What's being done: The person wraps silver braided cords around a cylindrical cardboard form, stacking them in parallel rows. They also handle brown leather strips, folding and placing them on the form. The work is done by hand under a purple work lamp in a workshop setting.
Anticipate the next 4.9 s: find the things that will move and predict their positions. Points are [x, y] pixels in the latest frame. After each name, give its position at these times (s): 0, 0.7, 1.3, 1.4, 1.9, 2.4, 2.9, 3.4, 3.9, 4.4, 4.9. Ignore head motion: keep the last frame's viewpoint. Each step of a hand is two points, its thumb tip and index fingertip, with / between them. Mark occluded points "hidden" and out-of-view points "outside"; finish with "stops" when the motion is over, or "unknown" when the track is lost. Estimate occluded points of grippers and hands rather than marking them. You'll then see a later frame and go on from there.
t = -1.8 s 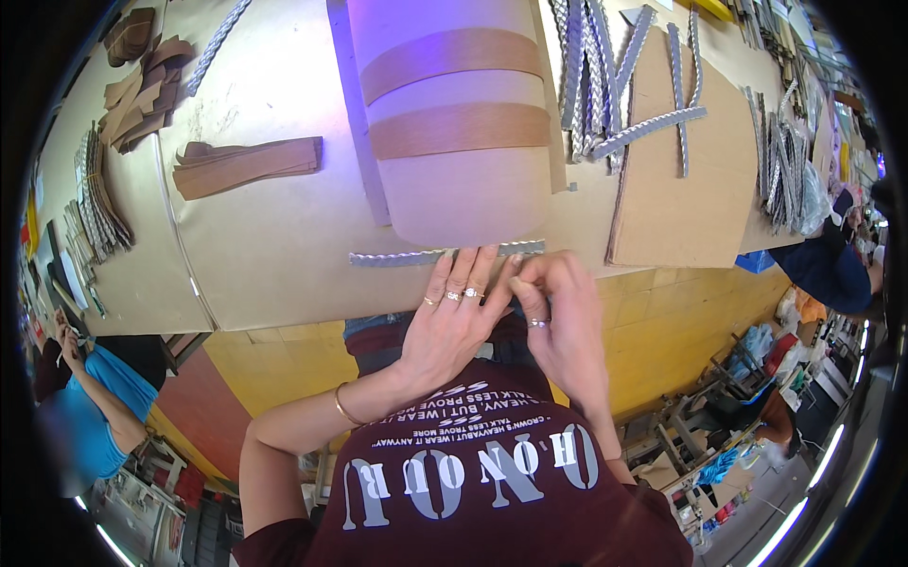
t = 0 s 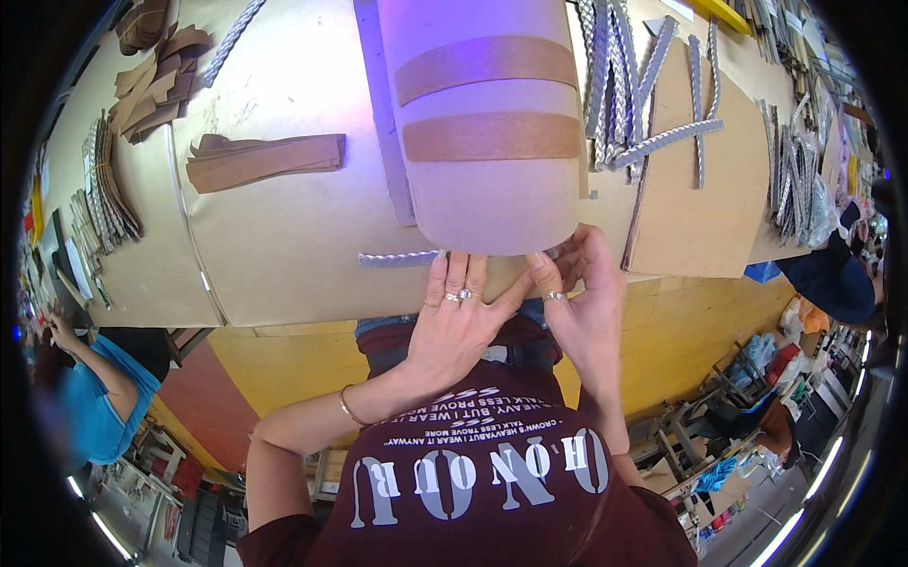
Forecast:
silver braided strip: [434, 255] [430, 261] [425, 257] [425, 258] [416, 260] [439, 252] [458, 242] [465, 241] [554, 311] [604, 311] [480, 245]
left hand: [494, 306]/[527, 269] [512, 333]/[515, 274] [511, 324]/[498, 250] [511, 323]/[498, 249] [512, 316]/[501, 250] [510, 299]/[519, 244] [410, 305]/[375, 242] [385, 256]/[378, 227] [521, 344]/[521, 241] [589, 321]/[608, 296] [532, 299]/[552, 259]
right hand: [530, 259]/[550, 245] [536, 258]/[559, 255] [542, 251]/[574, 238] [547, 250]/[579, 236] [547, 246]/[579, 245] [547, 276]/[544, 245] [567, 266]/[547, 237] [573, 266]/[558, 231] [536, 339]/[543, 315] [613, 320]/[626, 281] [574, 262]/[583, 249]

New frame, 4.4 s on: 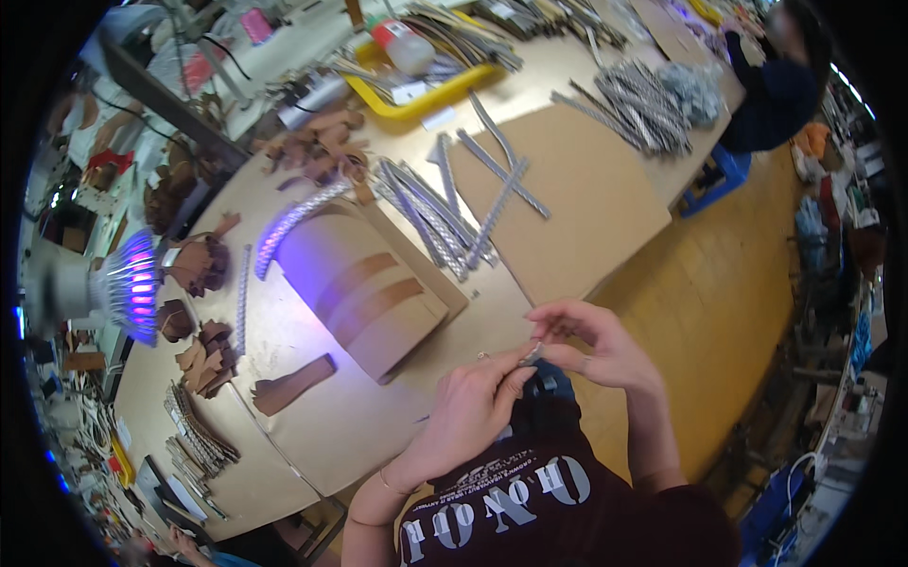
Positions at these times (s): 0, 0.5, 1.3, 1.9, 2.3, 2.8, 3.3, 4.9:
silver braided strip: [528, 356] [444, 370] [453, 371] [456, 372] [458, 372] [458, 372] [449, 373] [371, 316]
left hand: [521, 369]/[526, 345] [511, 381]/[496, 347] unknown
right hand: [537, 356]/[530, 325] [512, 338]/[513, 326] [521, 340]/[523, 334] [514, 351]/[524, 341] [515, 343]/[529, 342] [517, 342]/[529, 341] [512, 344]/[524, 337] [404, 320]/[402, 296]

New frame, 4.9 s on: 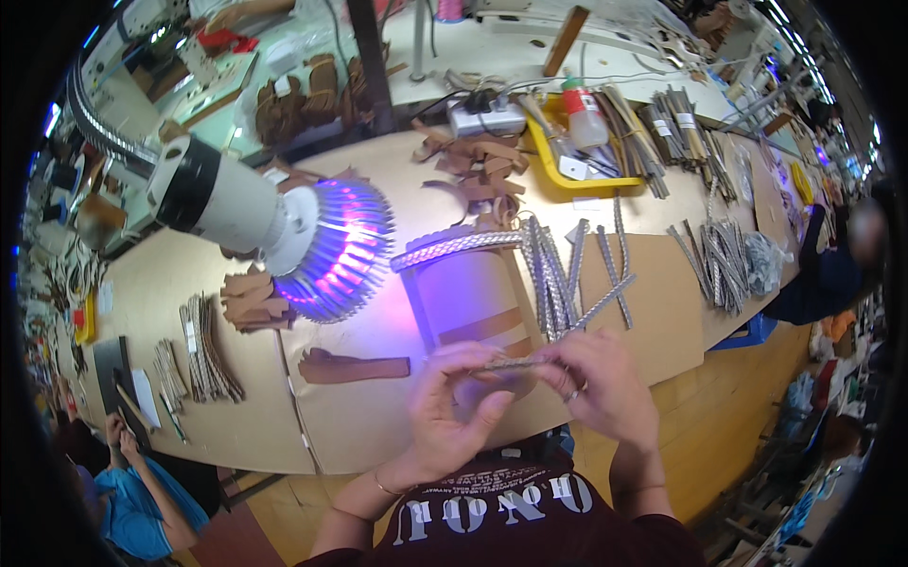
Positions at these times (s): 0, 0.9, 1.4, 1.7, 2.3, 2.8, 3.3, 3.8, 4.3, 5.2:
silver braided strip: [514, 363] [493, 328] [476, 326] [472, 327] [475, 324] [488, 329] [481, 327] [476, 323] [486, 320] [479, 324]
left hand: [501, 390]/[484, 364] [444, 345]/[427, 312] [429, 337]/[436, 320] [429, 338]/[436, 323] [419, 342]/[426, 327] [428, 336]/[406, 313] [450, 353]/[438, 333] [467, 359]/[454, 327] [468, 360]/[454, 331] [462, 368]/[442, 331]
right hand: [537, 376]/[541, 357] [515, 327]/[522, 332] [477, 329]/[487, 328] [479, 329]/[489, 327] [470, 324]/[483, 324] [468, 326]/[485, 323] [458, 325]/[480, 321] [458, 319]/[481, 325] [501, 320]/[527, 320] [496, 322]/[519, 330]

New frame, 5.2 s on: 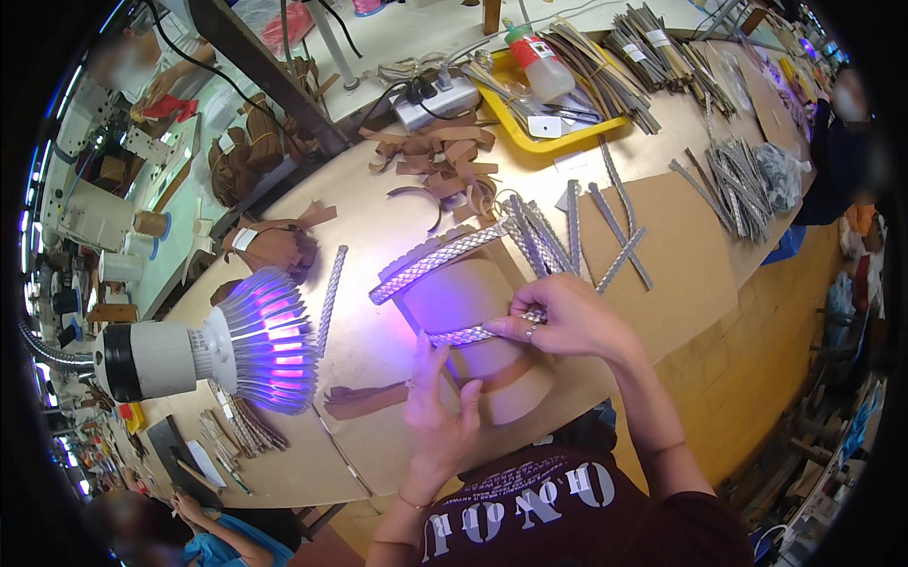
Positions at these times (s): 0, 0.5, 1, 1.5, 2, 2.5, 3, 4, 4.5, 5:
silver braided strip: [480, 332] [456, 333] [474, 326] [477, 323] [477, 325] [473, 328] [471, 319] [441, 278] stops
left hand: [473, 379]/[444, 347] [508, 384]/[465, 342] [512, 383]/[470, 338] [514, 386]/[466, 341] [509, 387]/[465, 342] [504, 390]/[463, 343] [505, 388]/[460, 339] [510, 405]/[488, 376] [562, 429]/[574, 422] [564, 433]/[578, 427]
right hand: [494, 329]/[525, 326] [467, 327]/[495, 320] [498, 310]/[525, 313] [514, 304]/[534, 311] [512, 305]/[532, 315] [503, 309]/[519, 320] [506, 298]/[514, 302] [644, 252]/[650, 244] [592, 273]/[610, 292] [597, 273]/[611, 284]

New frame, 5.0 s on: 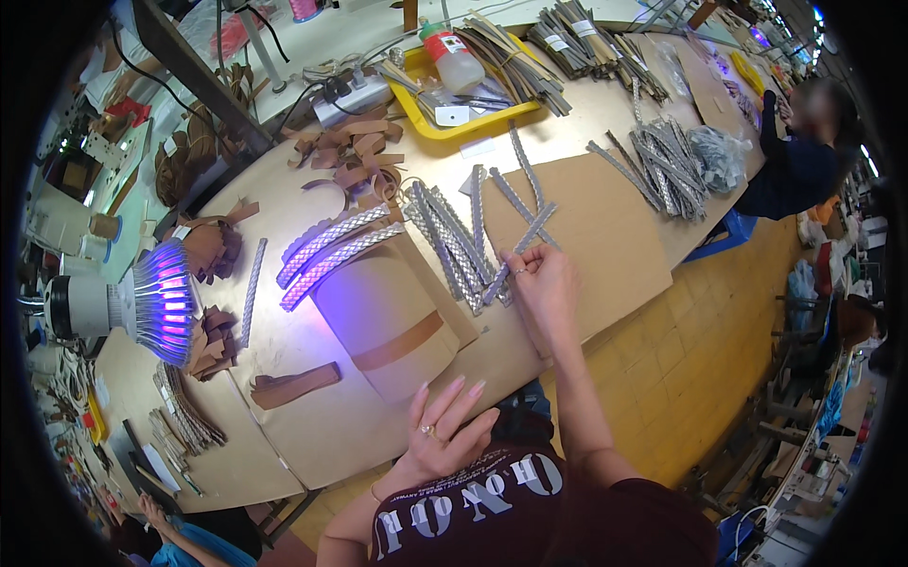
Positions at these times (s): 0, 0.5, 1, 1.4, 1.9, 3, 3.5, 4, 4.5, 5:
silver braided strip: [522, 247] [526, 234] [537, 240] [379, 338] [363, 303] [350, 308] [351, 308] [345, 308] [359, 300] [376, 296]
left hand: [480, 419]/[491, 411] [444, 415]/[450, 410] [446, 410]/[415, 370] [468, 380]/[418, 326] [427, 380]/[383, 328] [427, 366]/[383, 326] [416, 369]/[380, 336] [389, 347]/[351, 318] [396, 347]/[353, 314] [382, 352]/[347, 320]
right hand: [510, 256]/[527, 269] [520, 258]/[539, 241] [560, 262]/[547, 246] [432, 315]/[430, 301] [405, 281]/[422, 274] [380, 281]/[406, 276] [378, 284]/[401, 271] [387, 283]/[408, 274] [380, 281]/[403, 267] [385, 287]/[413, 274]

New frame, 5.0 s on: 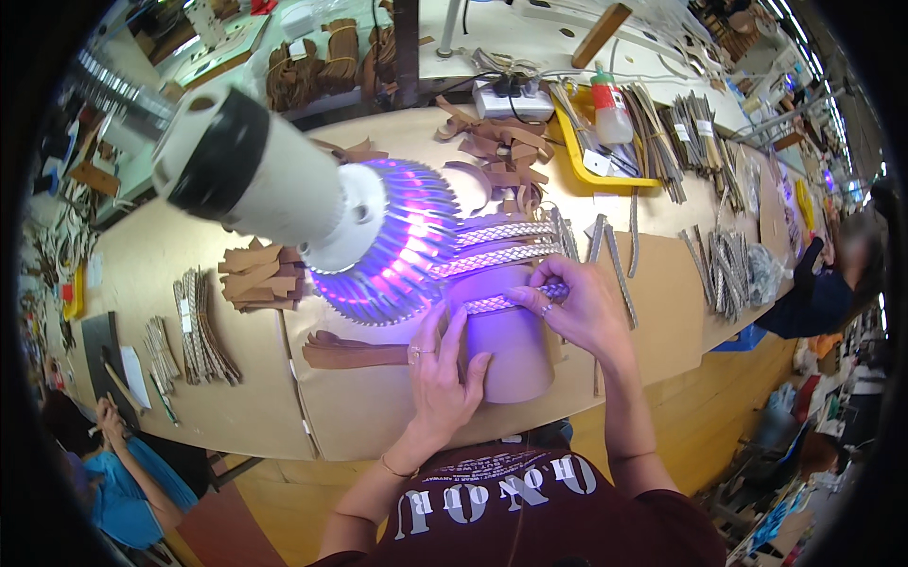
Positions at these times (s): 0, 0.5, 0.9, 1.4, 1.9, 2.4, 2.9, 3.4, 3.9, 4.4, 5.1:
silver braided strip: [512, 299] [509, 301] [494, 304] [480, 306] [481, 306] [496, 285] [497, 272] stops
brown leather strip: [515, 330] [515, 330] [515, 330] [515, 330] [498, 311] hidden hidden hidden hidden hidden hidden
brown leather strip: hidden hidden hidden hidden hidden hidden [368, 348] [366, 347] [366, 346] [317, 405] [507, 337]
left hand: [484, 350]/[459, 309] [469, 354]/[447, 311] [463, 356]/[436, 314] [459, 355]/[433, 314] [458, 356]/[435, 317] [474, 355]/[439, 314] [410, 363]/[397, 349] [420, 356]/[413, 344] [404, 349]/[404, 341] [328, 418]/[305, 400] [451, 361]/[455, 345]
right hand: [517, 293]/[540, 290] [533, 292]/[547, 299] [518, 292]/[527, 301] [521, 280]/[518, 301] [521, 282]/[532, 285] [565, 267]/[570, 252] [601, 286]/[613, 268] [465, 420]/[468, 407] [448, 401]/[440, 387] [388, 431]/[391, 391] [555, 312]/[546, 318]

